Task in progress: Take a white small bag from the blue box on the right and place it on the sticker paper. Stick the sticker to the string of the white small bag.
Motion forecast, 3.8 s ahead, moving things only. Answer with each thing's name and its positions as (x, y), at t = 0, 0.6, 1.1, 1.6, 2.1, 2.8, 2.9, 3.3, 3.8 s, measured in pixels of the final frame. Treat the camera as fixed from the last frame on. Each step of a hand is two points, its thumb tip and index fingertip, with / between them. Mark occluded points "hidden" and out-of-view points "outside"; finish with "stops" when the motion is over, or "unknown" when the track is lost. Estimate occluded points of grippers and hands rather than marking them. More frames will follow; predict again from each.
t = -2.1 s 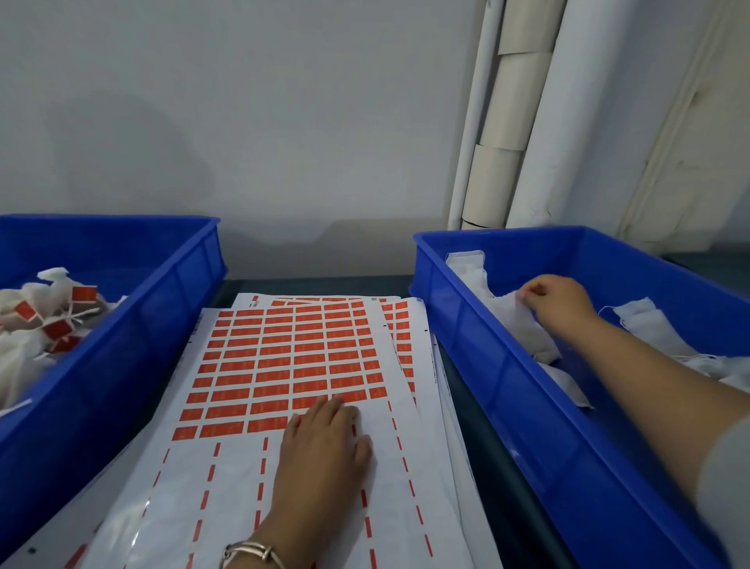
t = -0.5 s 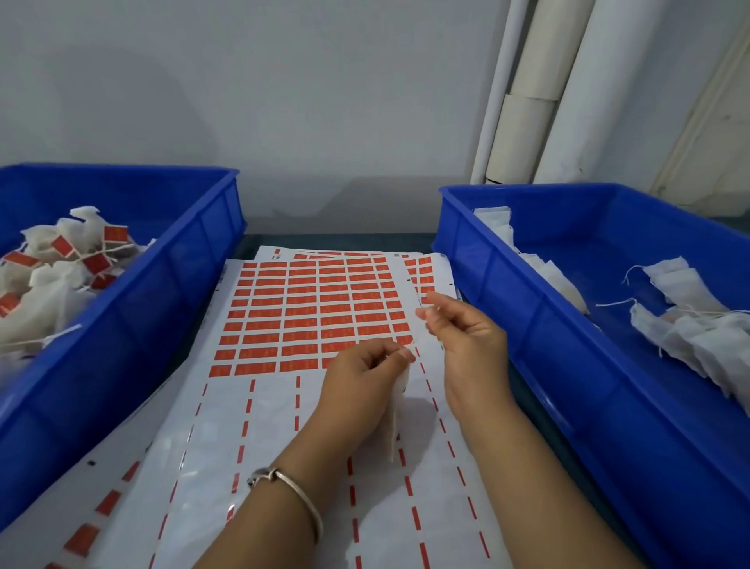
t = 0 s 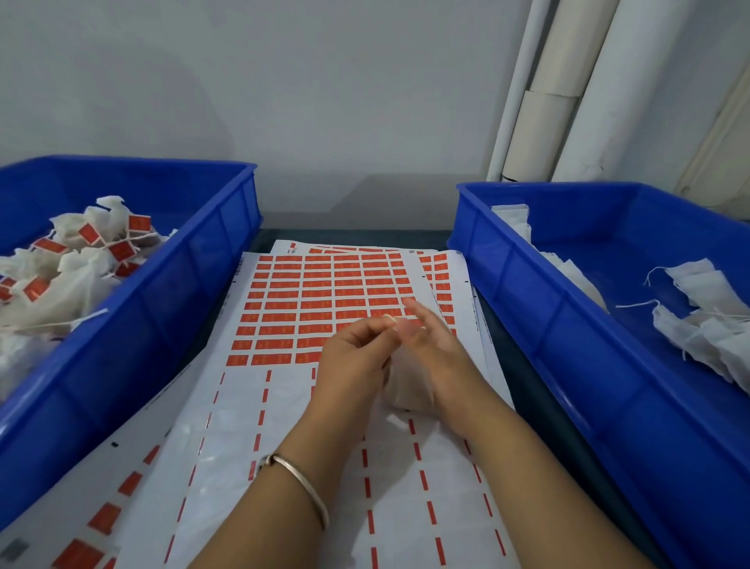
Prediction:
small white drawstring bag: (409, 378) (401, 374) (435, 338) (411, 362) (405, 374) (400, 359) (400, 358) (392, 359) (405, 368)
left hand: (404, 320)/(413, 322) (345, 299)/(349, 303) (383, 328)/(385, 336) (416, 332)/(416, 331) (399, 321)/(403, 327) (365, 317)/(374, 322) (363, 317)/(372, 322) (381, 315)/(376, 320) (381, 329)/(382, 319)
right hand: (398, 319)/(397, 294) (381, 345)/(376, 358) (427, 311)/(413, 303) (393, 335)/(378, 340) (378, 365)/(369, 375) (373, 352)/(374, 326) (373, 350)/(375, 325) (377, 339)/(373, 346) (387, 343)/(380, 331)

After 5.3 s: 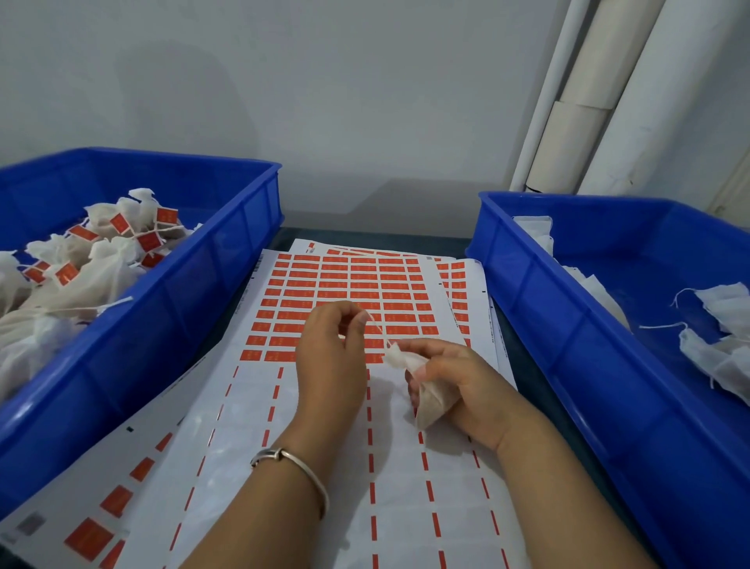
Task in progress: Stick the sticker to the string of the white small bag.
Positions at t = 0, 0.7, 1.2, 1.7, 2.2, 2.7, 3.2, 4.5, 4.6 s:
small white drawstring bag: (429, 389) (445, 377) (438, 381) stops
left hand: (367, 310)/(365, 306) (369, 316)/(367, 311) (422, 366)/(392, 334) (410, 359)/(401, 352) (408, 357)/(400, 360) (405, 355)/(390, 346) (399, 347)/(391, 359) (400, 352)/(405, 349) (401, 351)/(405, 347)
right hand: (404, 353)/(395, 332) (446, 320)/(434, 318) (440, 324)/(432, 321) stops

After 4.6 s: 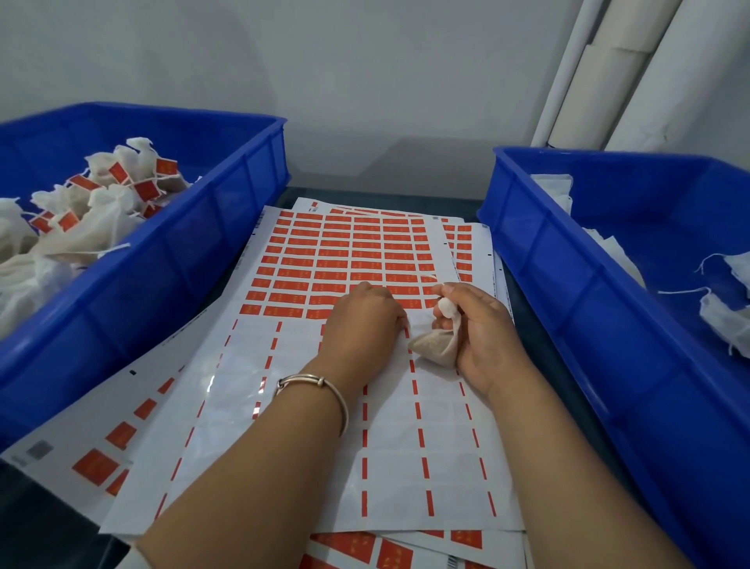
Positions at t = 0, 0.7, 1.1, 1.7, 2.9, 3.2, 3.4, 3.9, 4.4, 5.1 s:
small white drawstring bag: (437, 339) (436, 338) (436, 338) (433, 339) (403, 334) (403, 334) (403, 335) (404, 334) (409, 338) (410, 355)
red sticker label: hidden hidden hidden (386, 306) (418, 279) (420, 279) (423, 279) (427, 282) (429, 285) (437, 302)
left hand: (403, 309)/(408, 306) (411, 324)/(405, 299) (411, 309)/(402, 316) (390, 293)/(391, 300) (405, 269)/(415, 273) (403, 267)/(414, 268) (406, 265)/(415, 268) (407, 267)/(415, 267) (409, 269)/(416, 274) (430, 291)/(444, 295)
right hand: (440, 280)/(433, 274) (441, 281)/(433, 276) (440, 281)/(433, 273) (440, 280)/(433, 275) (432, 264)/(434, 268) (436, 261)/(435, 271) (436, 262)/(435, 273) (442, 264)/(440, 267) stops

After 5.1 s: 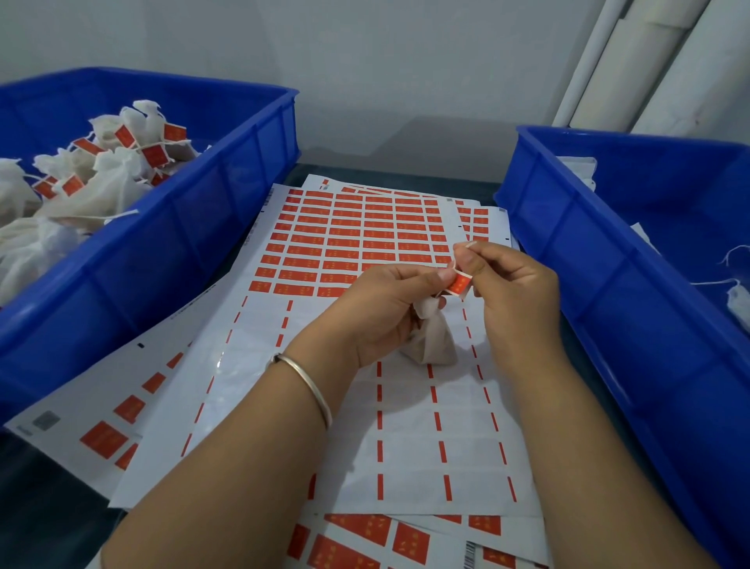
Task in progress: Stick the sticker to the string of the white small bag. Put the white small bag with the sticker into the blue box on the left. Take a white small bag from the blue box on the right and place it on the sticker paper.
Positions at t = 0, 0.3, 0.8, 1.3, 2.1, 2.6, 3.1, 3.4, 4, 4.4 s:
small white drawstring bag: (430, 337) (424, 332) (418, 326) (125, 107) outside hidden hidden hidden hidden hidden
small white drawstring bag: hidden hidden hidden hidden hidden (642, 254) (657, 252) (670, 137) (412, 286) (436, 294)
red sticker label: (459, 283) (447, 273) (442, 268) outside hidden hidden hidden hidden hidden hidden
left hand: (451, 271)/(466, 276) (437, 258)/(450, 272) (443, 257)/(441, 255) outside (397, 257)/(388, 278) (420, 312)/(412, 295) (418, 310)/(411, 291) (419, 308)/(412, 291) (398, 273)/(390, 248) (417, 287)/(426, 288)
right hand: (460, 243)/(462, 243) (453, 252)/(455, 241) (454, 253)/(467, 232) (457, 254)/(442, 245) (470, 170)/(453, 180) (661, 228)/(629, 214) (664, 232)/(683, 234) (707, 106)/(701, 112) (436, 247)/(430, 249) (420, 281)/(436, 221)

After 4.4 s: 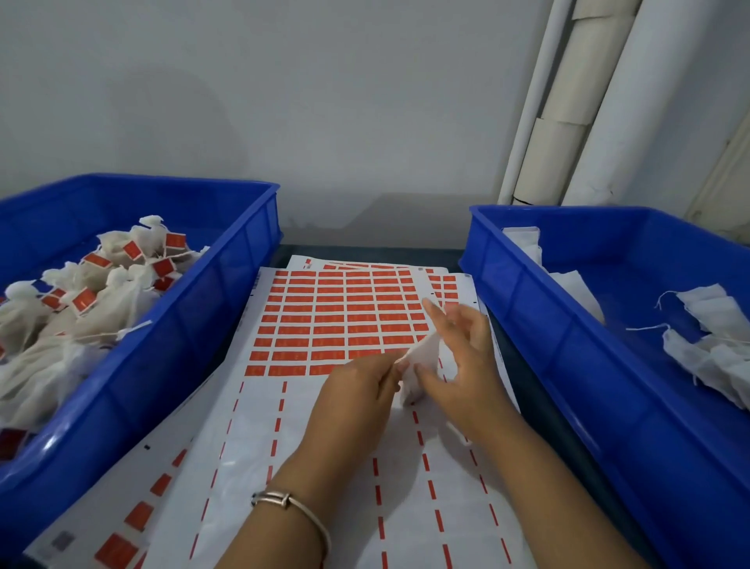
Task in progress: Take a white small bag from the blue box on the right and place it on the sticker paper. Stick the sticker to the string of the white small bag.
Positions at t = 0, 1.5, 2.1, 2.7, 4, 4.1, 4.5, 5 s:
small white drawstring bag: (418, 367) (456, 364) (423, 401) (419, 388) (420, 404) (424, 403) (432, 389) (426, 404)
left hand: (401, 363)/(409, 361) (397, 367)/(397, 364) (420, 373)/(429, 362) (408, 351)/(424, 363) (387, 378)/(392, 349) (391, 375)/(399, 357) (427, 364)/(428, 362) (377, 338)/(375, 349)
right hand: (403, 357)/(412, 308) (437, 344)/(426, 338) (399, 382)/(389, 372) (397, 386)/(411, 357) (404, 371)/(393, 365) (407, 373)/(397, 353) (416, 359)/(406, 351) (399, 385)/(395, 367)

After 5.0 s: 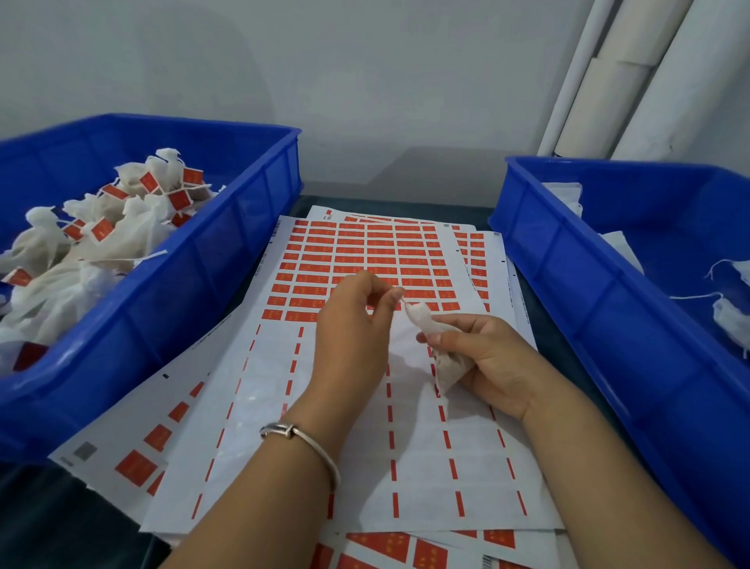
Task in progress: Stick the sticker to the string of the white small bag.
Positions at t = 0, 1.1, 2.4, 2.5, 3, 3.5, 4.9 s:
small white drawstring bag: (446, 354) (415, 382) (409, 382) (409, 383) (412, 379) (408, 368) (392, 356)
red sticker label: hidden hidden hidden hidden (367, 311) (360, 285) (430, 309)
left hand: (399, 284)/(396, 294) (404, 322)/(379, 300) (387, 312)/(375, 329) (387, 311)/(376, 327) (372, 295)/(373, 310) (344, 270)/(353, 279) (412, 287)/(427, 303)
right hand: (419, 334)/(415, 315) (427, 325)/(407, 319) (426, 330)/(410, 320) (425, 330)/(411, 317) (432, 315)/(414, 306) (428, 305)/(418, 312) (433, 291)/(440, 285)

